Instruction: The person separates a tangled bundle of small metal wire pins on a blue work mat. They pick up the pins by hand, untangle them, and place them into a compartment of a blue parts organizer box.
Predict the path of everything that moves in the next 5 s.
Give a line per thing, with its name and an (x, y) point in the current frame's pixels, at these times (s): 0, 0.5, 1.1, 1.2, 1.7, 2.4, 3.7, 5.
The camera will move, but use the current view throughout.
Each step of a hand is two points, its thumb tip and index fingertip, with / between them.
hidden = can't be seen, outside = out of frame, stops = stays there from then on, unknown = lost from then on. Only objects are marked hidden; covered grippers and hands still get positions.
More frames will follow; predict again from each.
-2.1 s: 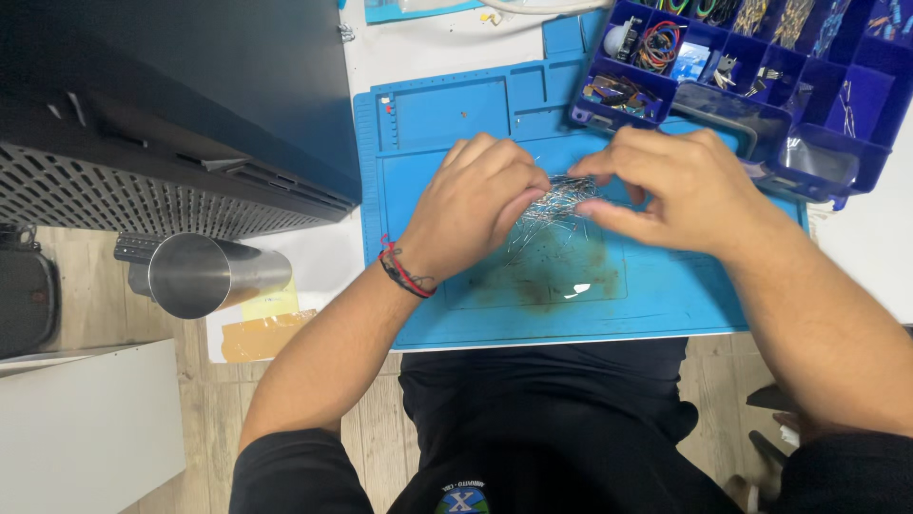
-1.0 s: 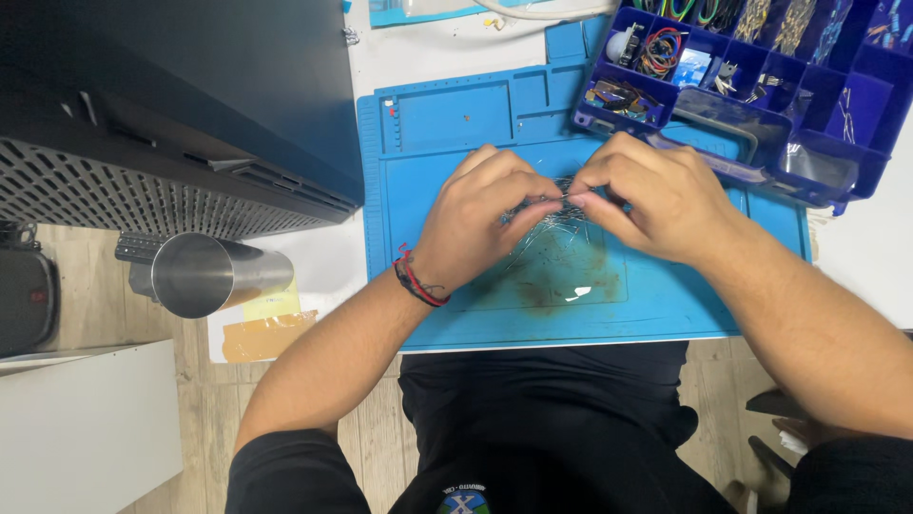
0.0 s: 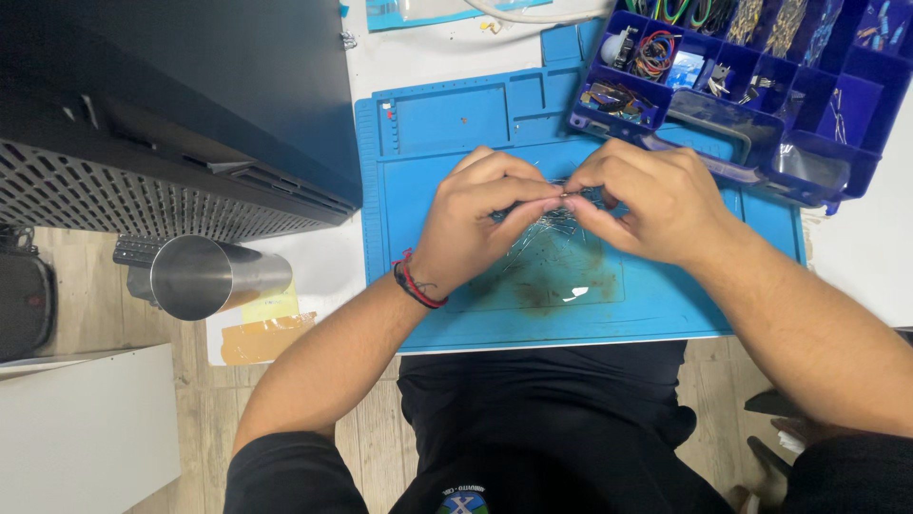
small metal wire pin: (562, 194) (561, 200) (563, 206) (563, 207) (574, 201) (566, 212) hidden hidden
left hand: (556, 199)/(559, 195) (553, 199)/(555, 200) (557, 204)/(558, 206) (556, 205)/(558, 208) (561, 207)/(560, 207) (559, 211)/(558, 212) (556, 198)/(556, 185) (539, 192)/(537, 195)
right hand: (564, 192)/(571, 191) (570, 191)/(572, 194) (569, 200)/(577, 202) (569, 202)/(576, 204) (584, 191)/(592, 193) (571, 203)/(576, 206) (816, 29)/(817, 11) (559, 204)/(560, 190)

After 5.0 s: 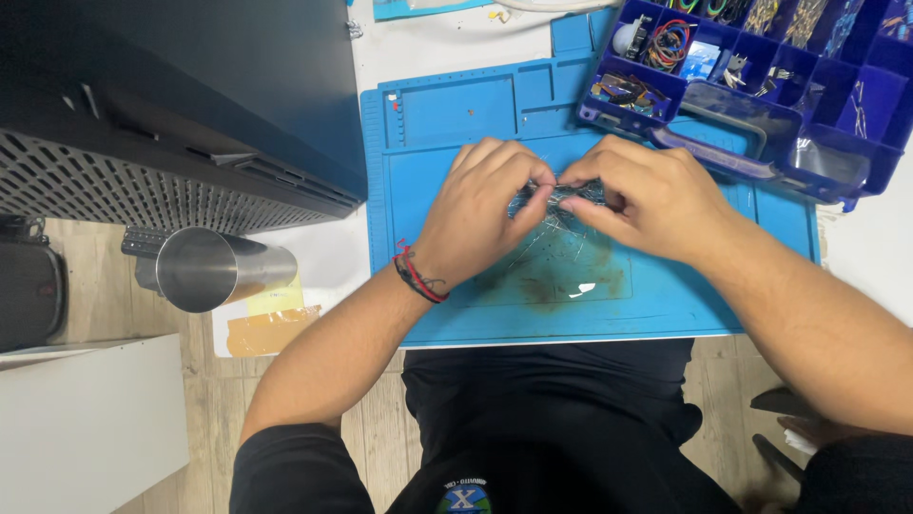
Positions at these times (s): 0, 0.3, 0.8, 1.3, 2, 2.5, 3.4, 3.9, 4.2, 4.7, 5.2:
small metal wire pin: (558, 187) (567, 185) (569, 188) (569, 196) (569, 196) (574, 199) hidden hidden hidden hidden hidden
left hand: (546, 187)/(544, 190) (558, 193)/(561, 180) (557, 192)/(562, 187) (560, 200)/(565, 197) (562, 199)/(564, 194) (563, 201)/(565, 196) (557, 187)/(550, 170) (498, 183)/(523, 161) (508, 200)/(521, 176) (518, 173)/(512, 182) (550, 184)/(557, 177)
right hand: (566, 199)/(568, 185) (575, 183)/(577, 186) (579, 186)/(580, 183) (571, 192)/(574, 192) (573, 194)/(578, 195) (580, 190)/(579, 193) (844, 3)/(850, 7) (819, 15)/(829, 35) (715, 74)/(700, 57) (604, 162)/(597, 147) (572, 181)/(573, 177)

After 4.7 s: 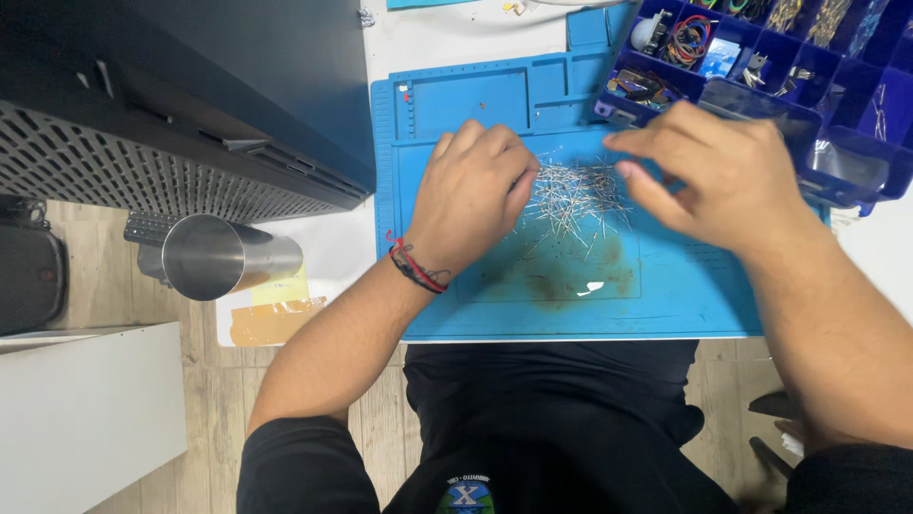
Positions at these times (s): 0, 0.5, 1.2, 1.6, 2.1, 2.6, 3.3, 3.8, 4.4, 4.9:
left hand: (532, 167)/(524, 177) (565, 179)/(572, 172) (571, 186)/(579, 180) (574, 192)/(584, 185) (575, 193)/(584, 190) (574, 196)/(581, 189) (576, 189)/(573, 178) (582, 195)/(584, 183) stops
right hand: (620, 159)/(613, 142) (586, 177)/(588, 173) (592, 180)/(597, 180) (585, 186)/(588, 186) (585, 187)/(590, 191) (592, 187)/(599, 188) (580, 201)/(599, 166) (587, 183)/(598, 185) (588, 188)/(596, 183) (592, 178)/(598, 180)

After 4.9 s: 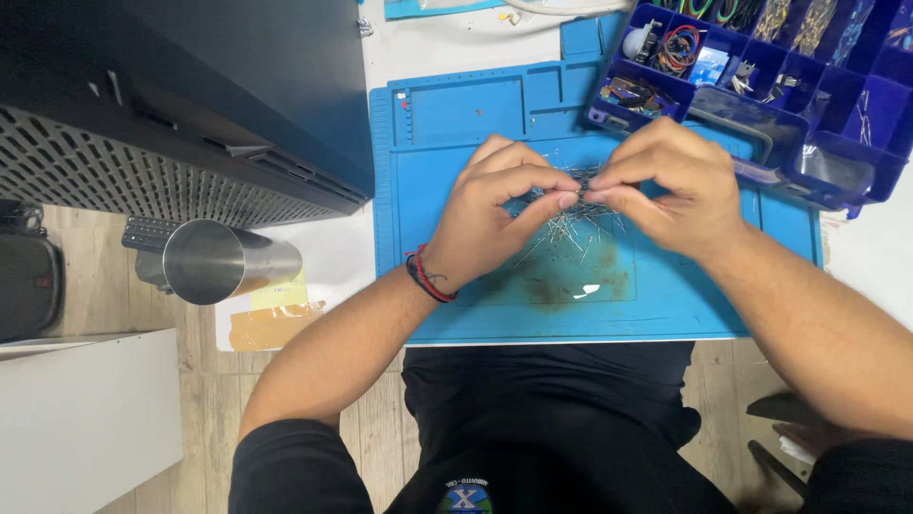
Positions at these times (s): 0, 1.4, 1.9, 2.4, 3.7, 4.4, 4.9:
small metal wire pin: hidden hidden hidden hidden (553, 170) (587, 137) hidden
left hand: (574, 197)/(579, 187) (565, 185)/(560, 173) (489, 167)/(490, 151) (503, 180)/(498, 179) (545, 174)/(545, 172) (547, 179)/(538, 167) (549, 185)/(535, 179)
right hand: (586, 184)/(592, 186) outside (604, 129)/(600, 111) (557, 167)/(555, 158) (564, 165)/(561, 165) (600, 129)/(602, 130) outside

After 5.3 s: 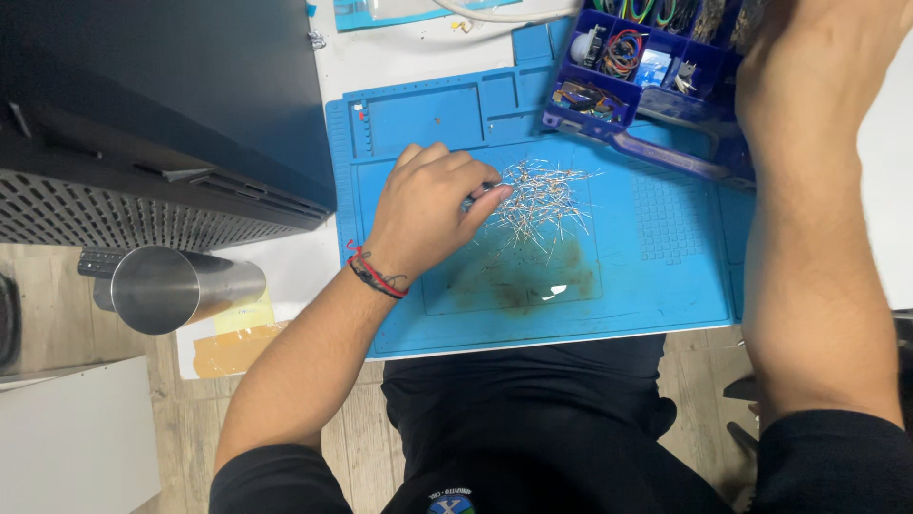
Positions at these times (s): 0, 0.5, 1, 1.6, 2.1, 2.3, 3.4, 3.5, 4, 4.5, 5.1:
small metal wire pin: hidden hidden hidden hidden hidden (508, 198) (518, 180) (518, 185) hidden hidden hidden
left hand: (507, 194)/(492, 189) (483, 190)/(489, 163) (474, 183)/(474, 178) (482, 190)/(476, 196) (492, 198)/(481, 202) (499, 204)/(491, 194) (504, 184)/(507, 182) (505, 186)/(511, 184) (513, 190)/(506, 172) (503, 189)/(496, 177) (494, 228)/(488, 211)

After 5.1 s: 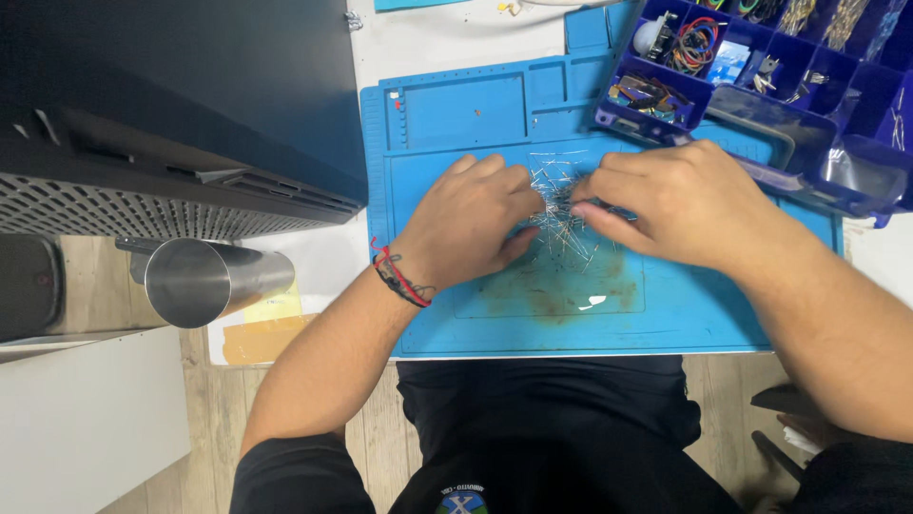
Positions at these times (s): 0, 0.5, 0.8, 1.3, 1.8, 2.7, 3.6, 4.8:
small metal wire pin: hidden hidden hidden (550, 193) (563, 191) (560, 195) (545, 169) (545, 163)
left hand: (535, 233)/(531, 216) (521, 201)/(517, 206) (521, 211)/(513, 221) (542, 194)/(529, 202) (553, 197)/(548, 196) (550, 192)/(545, 200) (536, 175)/(536, 181) (529, 171)/(535, 160)
right hand: (580, 205)/(588, 198) (576, 211)/(575, 192) (564, 228)/(554, 192) (566, 217)/(561, 186) (574, 190)/(576, 186) (570, 203)/(574, 175) (563, 207)/(579, 212) (549, 215)/(568, 226)

